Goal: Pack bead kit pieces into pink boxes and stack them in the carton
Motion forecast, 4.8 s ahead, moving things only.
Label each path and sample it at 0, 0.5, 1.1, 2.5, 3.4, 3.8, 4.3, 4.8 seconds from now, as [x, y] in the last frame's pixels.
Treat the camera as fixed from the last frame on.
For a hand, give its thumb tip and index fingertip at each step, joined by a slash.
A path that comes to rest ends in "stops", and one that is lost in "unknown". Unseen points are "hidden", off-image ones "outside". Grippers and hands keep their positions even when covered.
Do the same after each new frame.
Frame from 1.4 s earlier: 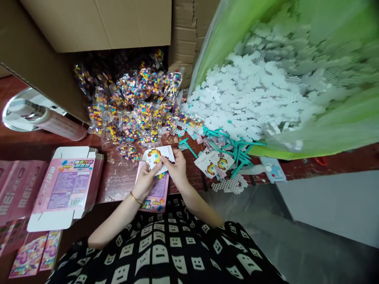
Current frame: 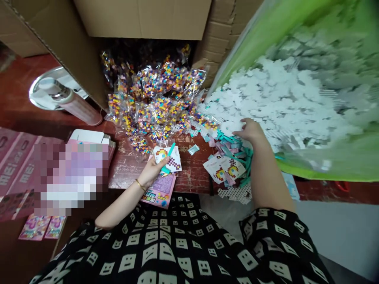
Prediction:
pink bead kit box: [160, 190] [160, 190] [160, 190] [158, 182] [167, 184] [169, 185] [170, 178] [170, 173]
printed pattern card: [168, 159] [166, 159] [169, 159] [189, 170] [166, 165] hidden hidden hidden
teal plastic tweezers: [169, 156] [166, 156] [169, 157] [173, 182] hidden hidden hidden hidden
white plastic pegboard: hidden [231, 122] [242, 126] [216, 173] [179, 161] [162, 172] hidden hidden
left hand: [171, 158]/[169, 155] [170, 159]/[167, 155] [168, 158]/[169, 154] [159, 191]/[149, 183] [168, 180]/[155, 176] [168, 180]/[155, 177] unknown
right hand: [234, 132]/[242, 120] [218, 135]/[226, 125] [246, 120]/[250, 119] [189, 187]/[199, 163] [181, 165]/[184, 169] [168, 172]/[169, 176] [198, 142]/[201, 140] [191, 148]/[197, 149]

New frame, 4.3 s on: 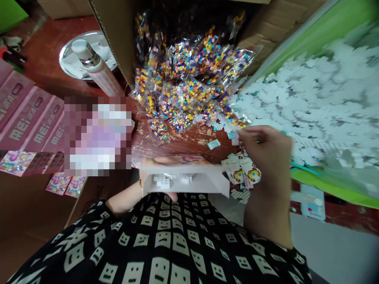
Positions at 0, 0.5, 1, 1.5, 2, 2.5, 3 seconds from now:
pink bead kit box: [188, 168] [189, 162] [190, 157] [186, 148] [189, 140] [170, 112] [158, 157]
small blue packet: [214, 144] [212, 148] [210, 150] [206, 155] [136, 170] [136, 170] hidden
right hand: [230, 135]/[233, 134] [212, 141]/[218, 144] [205, 150]/[212, 147] [216, 155]/[218, 154] [197, 167]/[209, 170] [150, 162]/[143, 156] unknown

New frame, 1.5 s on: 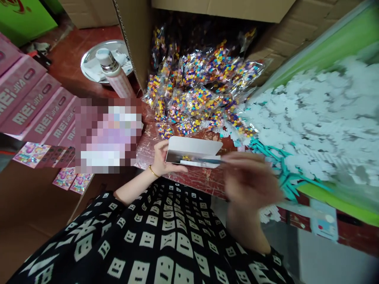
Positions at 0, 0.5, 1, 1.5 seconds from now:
pink bead kit box: [194, 153] [196, 145] [182, 118] [166, 159]
small blue packet: [214, 161] [144, 170] [144, 170] hidden
left hand: [186, 177]/[167, 143] [186, 155]/[174, 134] [159, 108]/[149, 87] [156, 153]/[142, 138]
right hand: [224, 161]/[228, 159] [203, 172]/[217, 175] [156, 164]/[150, 157] unknown

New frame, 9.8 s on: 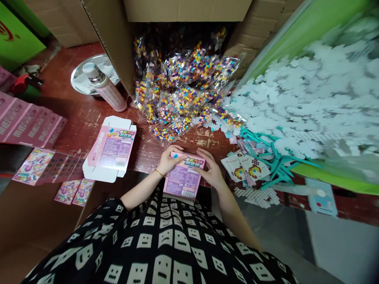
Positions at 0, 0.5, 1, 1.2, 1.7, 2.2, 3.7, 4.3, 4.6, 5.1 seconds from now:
pink bead kit box: [184, 177] [195, 191] [172, 167] [171, 167] [167, 166] [166, 165] stops
white plastic pegboard: hidden hidden [214, 116] [203, 130] [210, 142] [218, 114] [181, 153] [184, 153] [184, 153] [193, 153]
teal plastic tweezers: hidden hidden hidden hidden hidden [210, 124] [211, 121] [189, 153] [193, 157] [194, 159]
left hand: [184, 154]/[178, 153] [179, 178]/[178, 157] [173, 157]/[164, 146] [172, 153]/[162, 141] [167, 153]/[156, 138] [166, 154]/[159, 141] [188, 145]/[189, 146] [194, 161]/[191, 147] [194, 168]/[192, 150] [196, 165]/[194, 156]
right hand: [193, 169]/[195, 156] [208, 179]/[199, 177] [209, 129]/[209, 124] [202, 134]/[203, 131] [226, 146]/[226, 143] [222, 122]/[230, 118] [208, 129]/[211, 124] [195, 142]/[195, 141] [189, 151]/[192, 136] [196, 148]/[198, 141]

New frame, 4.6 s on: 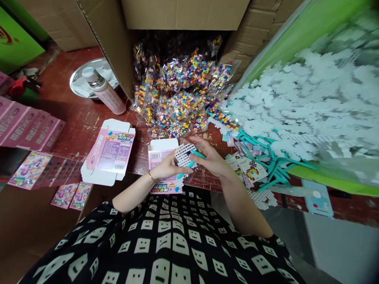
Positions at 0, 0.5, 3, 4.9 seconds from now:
pink bead kit box: [164, 164] [164, 164] [164, 164] [176, 173]
white plastic pegboard: [184, 156] [192, 156] [186, 147] hidden
teal plastic tweezers: [192, 160] [194, 162] [191, 171] hidden
printed pattern card: [238, 168] [238, 168] [198, 153] hidden
left hand: [193, 171]/[192, 154] [196, 169]/[194, 159] [195, 161]/[191, 150] [173, 173]/[161, 156]
right hand: [188, 155]/[191, 140] [196, 151]/[197, 145] [202, 163]/[197, 160] [194, 172]/[195, 156]

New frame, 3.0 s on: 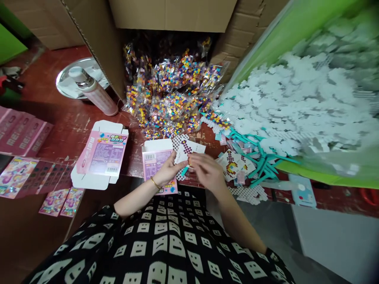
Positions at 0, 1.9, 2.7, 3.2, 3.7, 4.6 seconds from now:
pink bead kit box: [158, 165] [169, 173] [176, 166] [178, 166] [181, 165] [174, 185]
left hand: [188, 161]/[185, 149] [167, 173]/[154, 156] [162, 187]/[149, 164] unknown
right hand: [195, 162]/[190, 159] [188, 171]/[188, 155] [215, 135]/[214, 135] [250, 136]/[260, 130] [186, 175]/[189, 157] [183, 162]/[182, 162]

